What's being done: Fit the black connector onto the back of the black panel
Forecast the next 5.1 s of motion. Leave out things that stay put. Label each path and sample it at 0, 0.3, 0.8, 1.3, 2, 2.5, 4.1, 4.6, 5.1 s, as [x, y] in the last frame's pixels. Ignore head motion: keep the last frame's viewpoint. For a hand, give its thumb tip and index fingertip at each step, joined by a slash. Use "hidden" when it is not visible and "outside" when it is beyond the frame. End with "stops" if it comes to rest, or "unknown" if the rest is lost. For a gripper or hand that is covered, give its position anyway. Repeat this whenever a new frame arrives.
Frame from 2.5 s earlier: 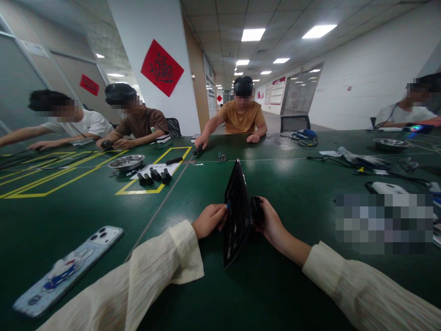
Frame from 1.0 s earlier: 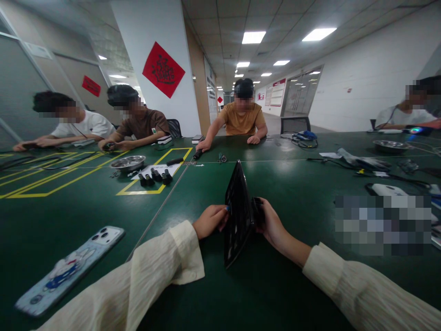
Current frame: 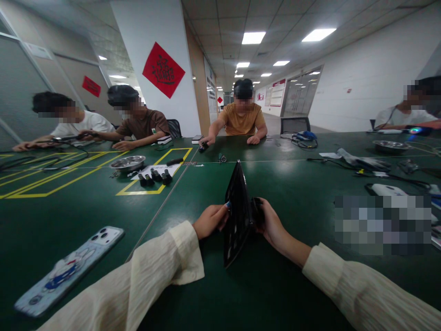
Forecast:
black panel: [238, 214] [237, 213] [237, 213] [237, 213] [236, 212] [236, 213] [230, 212] [217, 224] [217, 232]
black connector: [257, 212] [257, 212] [257, 212] [256, 212] [255, 211] [256, 212] [248, 205] [249, 206] [241, 204]
right hand: [258, 202]/[253, 200] [258, 203]/[254, 200] [259, 203]/[254, 200] [259, 203]/[254, 200] [259, 203]/[254, 200] [258, 203]/[254, 200] [247, 215]/[254, 193] [240, 216]/[251, 189] [233, 218]/[241, 190]

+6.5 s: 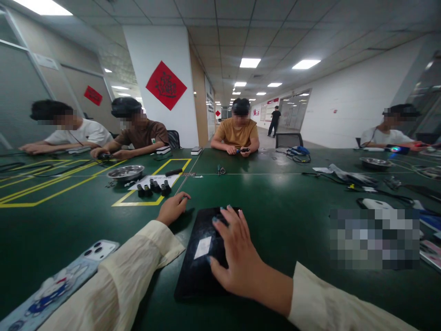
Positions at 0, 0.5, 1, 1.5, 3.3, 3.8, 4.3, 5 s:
black panel: [208, 252] [211, 245] [214, 245] [219, 229] hidden hidden [317, 191] [317, 191]
black connector: [222, 215] [221, 222] [220, 219] [225, 206] hidden hidden [313, 170] [206, 234]
left hand: [187, 199]/[189, 201] [181, 197]/[179, 206] [182, 199]/[181, 208] [185, 200]/[182, 209] [186, 203]/[183, 213] stops
right hand: [215, 258]/[212, 222] [195, 306]/[193, 259] [179, 307]/[181, 261] [196, 272]/[189, 249] unknown

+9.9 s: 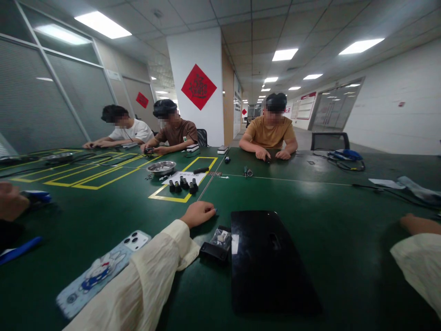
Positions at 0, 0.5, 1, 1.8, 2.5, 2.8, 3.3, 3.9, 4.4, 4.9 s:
black connector: [217, 246] [217, 246] [217, 246] [217, 246] [217, 246] [207, 258] [268, 224] [276, 225] [271, 226] [271, 226]

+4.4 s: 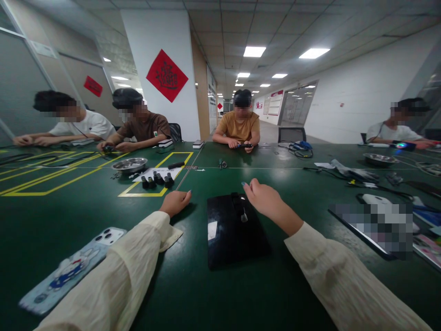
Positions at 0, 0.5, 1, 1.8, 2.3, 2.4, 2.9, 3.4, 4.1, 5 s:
black panel: [236, 230] [236, 230] [236, 230] [236, 230] [236, 230] [236, 230] [236, 220] [238, 208] stops
black connector: [239, 206] [239, 206] [239, 206] hidden hidden hidden [245, 199] [255, 207] stops
left hand: [192, 193]/[185, 206] [193, 193]/[188, 205] [194, 195]/[188, 203] [217, 212]/[219, 227] [212, 203]/[215, 214] [212, 201]/[214, 212] [192, 189]/[196, 191] [225, 212]/[226, 208] [230, 210]/[227, 208] [231, 207]/[228, 208]
right hand: [244, 186]/[250, 191] [258, 210]/[258, 212] [258, 193]/[260, 200] [220, 212]/[222, 212] [221, 206]/[218, 197] [223, 203]/[227, 183] [246, 192]/[243, 187] [255, 203]/[252, 198] stops

